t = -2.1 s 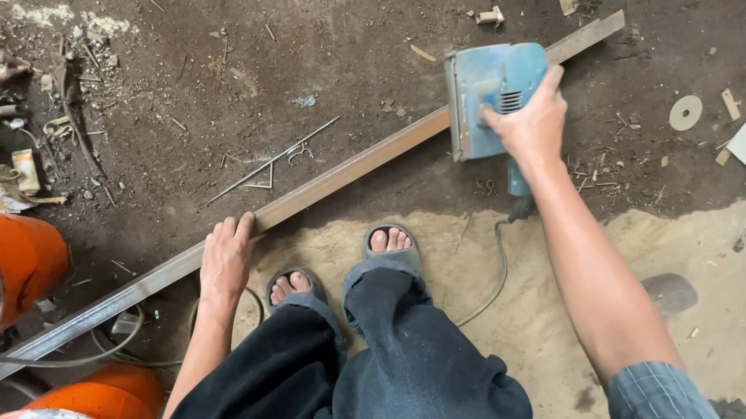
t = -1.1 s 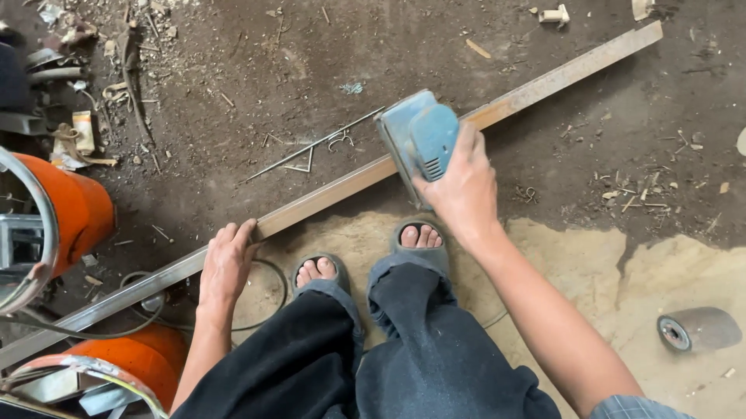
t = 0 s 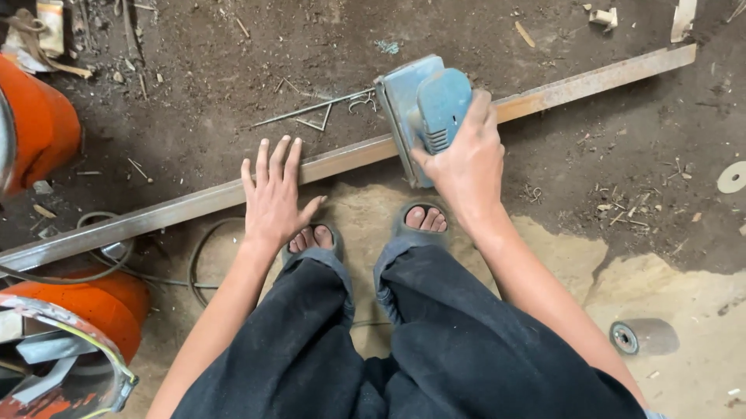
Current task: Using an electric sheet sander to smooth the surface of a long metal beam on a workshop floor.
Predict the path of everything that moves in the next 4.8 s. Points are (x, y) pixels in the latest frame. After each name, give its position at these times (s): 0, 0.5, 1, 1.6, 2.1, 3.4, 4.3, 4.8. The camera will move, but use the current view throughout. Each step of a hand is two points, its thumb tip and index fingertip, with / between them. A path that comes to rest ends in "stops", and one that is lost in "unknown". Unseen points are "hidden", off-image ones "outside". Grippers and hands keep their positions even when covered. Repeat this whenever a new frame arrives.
blue electric sheet sander: (427, 116) (428, 119) (448, 110) (471, 96) (483, 90) (487, 116) (488, 116) (555, 101)
right hand: (419, 143)/(471, 99) (409, 130)/(470, 99) (429, 122)/(491, 91) (446, 108)/(520, 73) (460, 97)/(528, 66) (474, 132)/(536, 96) (469, 131)/(538, 99) (532, 104)/(607, 84)

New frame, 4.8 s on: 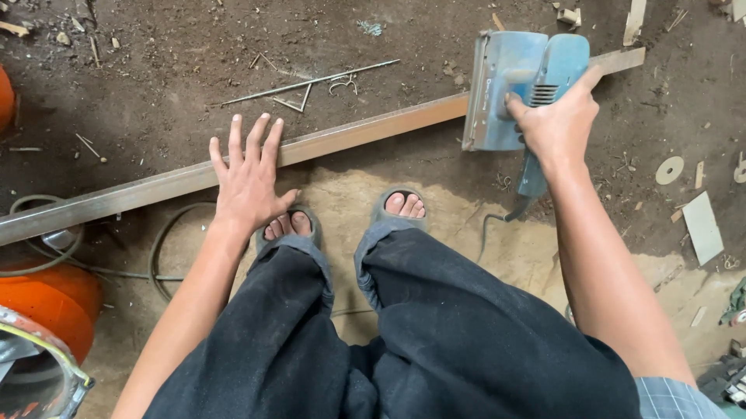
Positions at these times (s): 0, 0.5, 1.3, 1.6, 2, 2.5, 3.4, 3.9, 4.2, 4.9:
blue electric sheet sander: (530, 91) (463, 104) (562, 84) (479, 100) (489, 94) (582, 90) (471, 105) (585, 89) (550, 95) (437, 110)
right hand: (510, 93)/(577, 77) (440, 118)/(511, 89) (543, 88)/(624, 66) (458, 114)/(526, 87) (468, 114)/(541, 82) (565, 87)/(659, 72) (462, 142)/(523, 95) (566, 87)/(637, 75) (530, 105)/(596, 87) (428, 154)/(475, 108)

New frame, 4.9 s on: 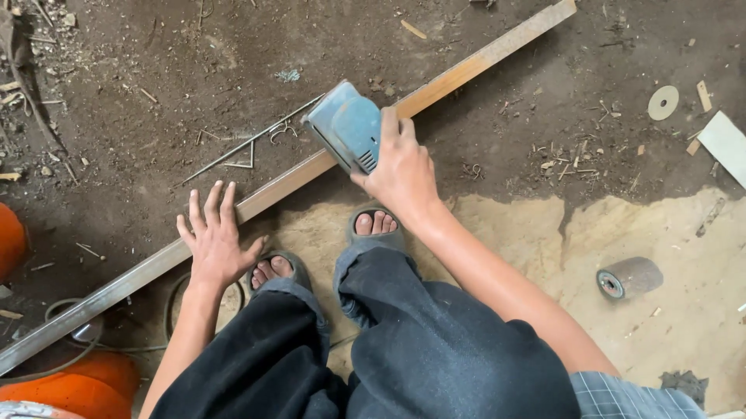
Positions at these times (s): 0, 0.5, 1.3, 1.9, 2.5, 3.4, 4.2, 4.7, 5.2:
blue electric sheet sander: (350, 130) (450, 83) (485, 72) (344, 127) (403, 100) (379, 120) (350, 129) (337, 127) (301, 154)
right hand: (357, 173)/(385, 117) (435, 101)/(493, 58) (465, 82)/(532, 32) (354, 173)/(379, 119) (394, 126)/(450, 69) (388, 160)/(416, 105) (371, 166)/(383, 109) (346, 155)/(370, 102) (324, 193)/(328, 132)

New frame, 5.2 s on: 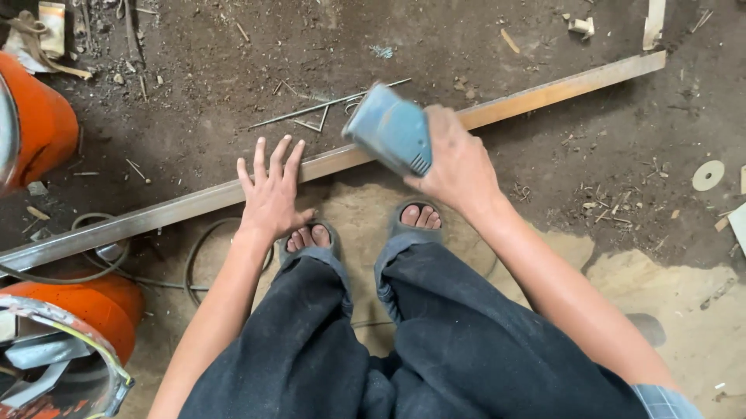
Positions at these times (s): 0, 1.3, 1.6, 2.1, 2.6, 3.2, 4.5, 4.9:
blue electric sheet sander: (392, 130) (420, 139) (415, 145) (404, 144) (398, 126) (377, 142) (398, 138) (414, 129)
right hand: (402, 174)/(425, 116) (437, 179)/(452, 122) (430, 189)/(441, 131) (426, 191)/(424, 128) (397, 168)/(431, 113) (393, 186)/(409, 129) (418, 182)/(432, 126) (420, 174)/(449, 115)

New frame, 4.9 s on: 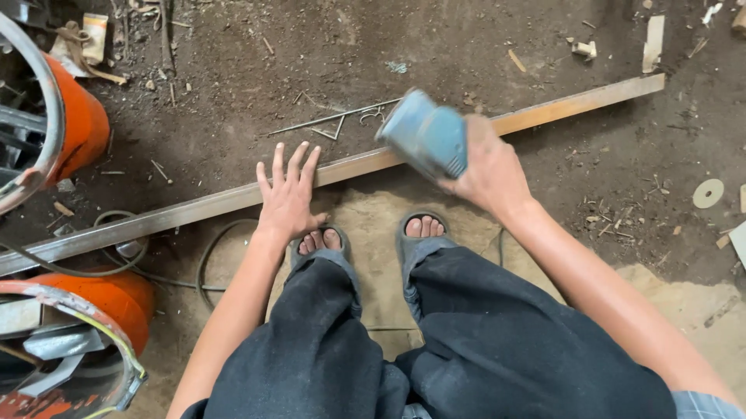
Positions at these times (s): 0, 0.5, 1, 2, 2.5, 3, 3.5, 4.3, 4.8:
blue electric sheet sander: (427, 137) (435, 146) (430, 157) (448, 148) (454, 128) (473, 121) (489, 118) (477, 130) (493, 126)
left hand: (326, 220)/(316, 149) (325, 219)/(315, 148) (331, 204)/(317, 150) (323, 189)/(309, 173) stops
right hand: (431, 180)/(460, 125) (442, 188)/(472, 142) (451, 201)/(452, 144) (461, 183)/(477, 136) (454, 160)/(483, 115) (471, 149)/(513, 114) (479, 142)/(532, 111) (479, 165)/(513, 119) (491, 164)/(530, 116)

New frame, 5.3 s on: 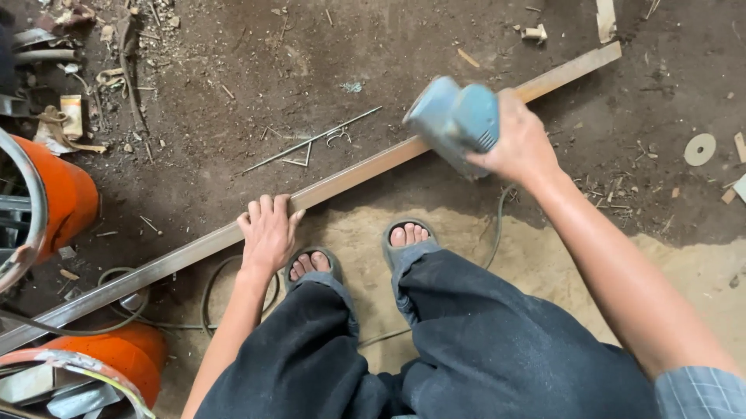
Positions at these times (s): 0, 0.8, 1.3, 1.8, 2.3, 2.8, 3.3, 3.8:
blue electric sheet sander: (457, 123) (453, 127) (463, 123) (479, 113) (503, 106) (530, 98) (499, 104) (491, 122)
right hand: (465, 152)/(492, 107) (464, 169)/(492, 114) (469, 162)/(505, 104) (483, 149)/(527, 88) (501, 138)/(549, 87) (525, 120)/(577, 83) (503, 143)/(543, 90) (498, 165)/(526, 116)

